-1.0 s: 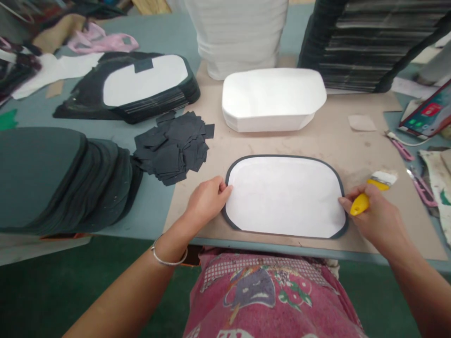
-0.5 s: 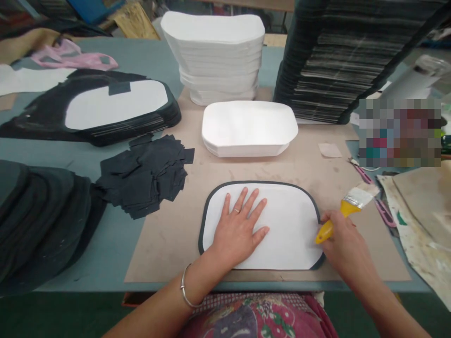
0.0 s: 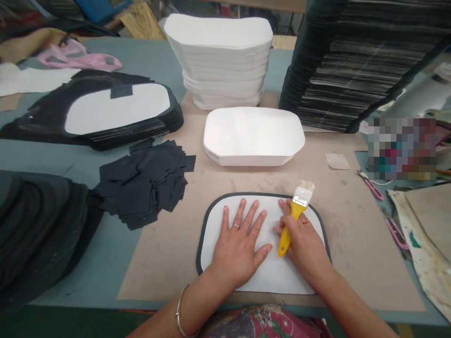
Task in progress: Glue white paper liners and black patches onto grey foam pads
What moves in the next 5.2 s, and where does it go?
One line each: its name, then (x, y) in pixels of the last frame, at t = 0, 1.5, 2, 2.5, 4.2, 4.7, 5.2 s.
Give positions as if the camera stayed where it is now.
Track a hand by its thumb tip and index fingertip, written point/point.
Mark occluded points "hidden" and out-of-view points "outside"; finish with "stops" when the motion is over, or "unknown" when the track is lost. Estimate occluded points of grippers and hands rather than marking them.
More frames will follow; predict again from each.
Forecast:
yellow-handled glue brush: (295, 215) hidden (281, 233) (314, 238) hidden (72, 229) (169, 247)
small black patch: hidden hidden (134, 223) (270, 239) (260, 218) (260, 218) hidden
dark grey foam pad: (10, 202) (10, 202) (10, 202) (10, 202) outside outside outside
left hand: (271, 246)/(267, 213) (127, 206)/(132, 210) (141, 217)/(148, 222) (253, 234)/(256, 240) outside (25, 292)/(43, 285) unknown

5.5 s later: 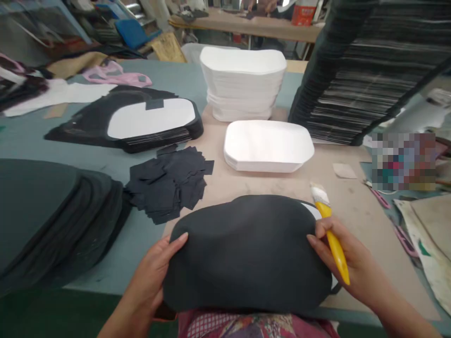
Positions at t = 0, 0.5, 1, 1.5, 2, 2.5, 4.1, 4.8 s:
yellow-handled glue brush: (329, 230) (356, 230) (361, 230) (373, 241) (256, 124) (238, 106) (261, 140) (329, 109)
dark grey foam pad: (248, 255) (281, 242) (280, 240) (278, 235) stops
left hand: (193, 237)/(194, 233) (231, 222)/(222, 233) (228, 220)/(220, 221) (224, 213)/(219, 202) (283, 176)/(281, 160) (283, 175)/(281, 161) (269, 129)/(266, 123) (274, 164)/(274, 153)
right hand: (313, 237)/(319, 239) (333, 239)/(339, 239) (333, 237)/(342, 238) (352, 240)/(349, 232) (241, 129)/(247, 134) (229, 110)/(231, 111) (254, 143)/(254, 146) (318, 113)/(321, 115)

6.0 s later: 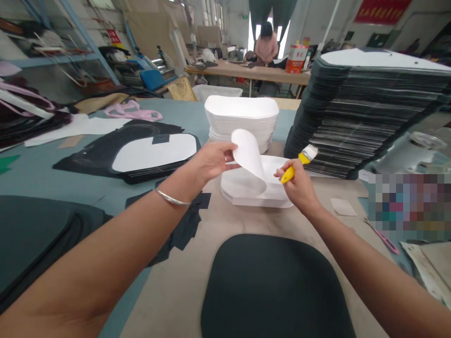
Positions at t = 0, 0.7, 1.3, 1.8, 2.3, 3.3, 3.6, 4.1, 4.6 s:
yellow-handled glue brush: (299, 163) (341, 216) (400, 290) (373, 300) (368, 296) (373, 297) (369, 295) (343, 276) (309, 267)
white paper liner: (248, 164) (285, 118) (282, 286) (278, 300) (275, 299) (285, 306) (283, 310) (276, 301) (276, 301)
right hand: (276, 171)/(282, 171) (273, 198)/(272, 193) (360, 297)/(370, 296) (343, 307)/(353, 311) (342, 304)/(349, 307) (349, 312)/(356, 307) (347, 312)/(351, 305) (322, 296)/(318, 296) (299, 277)/(291, 263)

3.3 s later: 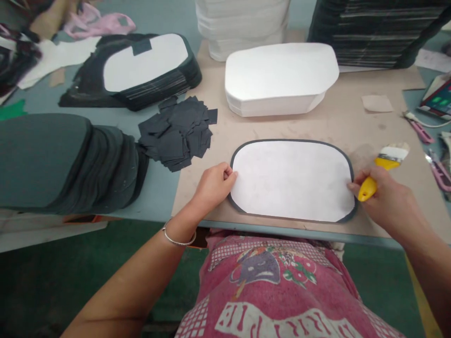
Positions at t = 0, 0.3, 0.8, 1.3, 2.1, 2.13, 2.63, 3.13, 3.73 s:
yellow-handled glue brush: (381, 171) (377, 171) (355, 157) (319, 151) hidden hidden hidden hidden (330, 147)
white paper liner: (292, 180) (290, 181) (284, 174) stops
small black patch: hidden hidden hidden hidden hidden hidden hidden (173, 154) (289, 163)
left hand: (236, 174)/(232, 179) (237, 170)/(230, 173) (293, 182)/(290, 157) (288, 177)/(282, 151) (268, 173)/(270, 158) (258, 170)/(260, 157) (165, 152)/(169, 154) (175, 151)/(181, 155) (278, 158)/(275, 172)
right hand: (351, 185)/(359, 182) (348, 186)/(354, 183) (327, 175)/(324, 176) (309, 160)/(301, 152) unknown

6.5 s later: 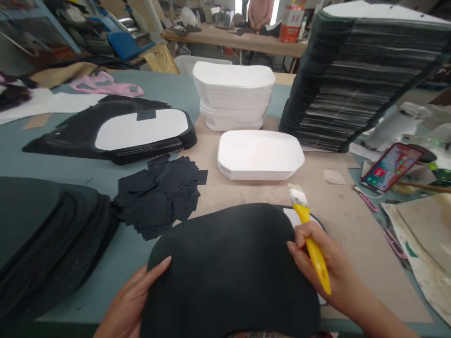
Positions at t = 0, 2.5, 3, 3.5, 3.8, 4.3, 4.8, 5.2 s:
yellow-handled glue brush: (308, 235) outside (442, 231) (310, 171) (247, 142) (231, 118) (242, 109) (292, 114)
dark grey foam pad: (231, 274) (275, 243) stops
right hand: (293, 248)/(300, 249) outside unknown

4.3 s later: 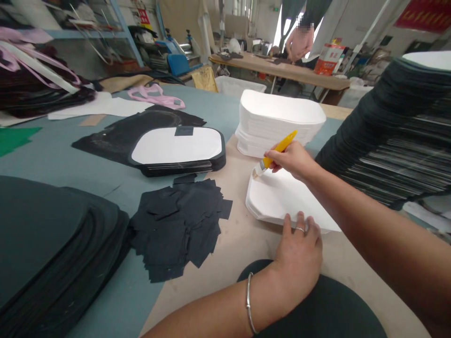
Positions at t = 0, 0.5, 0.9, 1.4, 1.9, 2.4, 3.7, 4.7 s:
yellow-handled glue brush: (275, 154) (290, 147) (345, 159) (381, 206) (340, 211) (383, 171) (346, 185) outside
white paper liner: (290, 197) (290, 197) (290, 197) (290, 197) (290, 197) (290, 197) (279, 171) (316, 187)
left hand: (318, 245)/(318, 227) (318, 244)/(319, 228) (320, 249)/(319, 227) (327, 212)/(315, 211) (322, 187)/(310, 202) (310, 226)/(310, 212) (286, 158)/(287, 149) (349, 234)/(354, 203)
right hand: (264, 156)/(267, 158) (282, 155)/(282, 152) (337, 160)/(334, 163) (366, 202)/(369, 211) (331, 219)/(323, 218) (373, 172)/(369, 173) (316, 197)/(320, 193) (436, 274)/(450, 269)

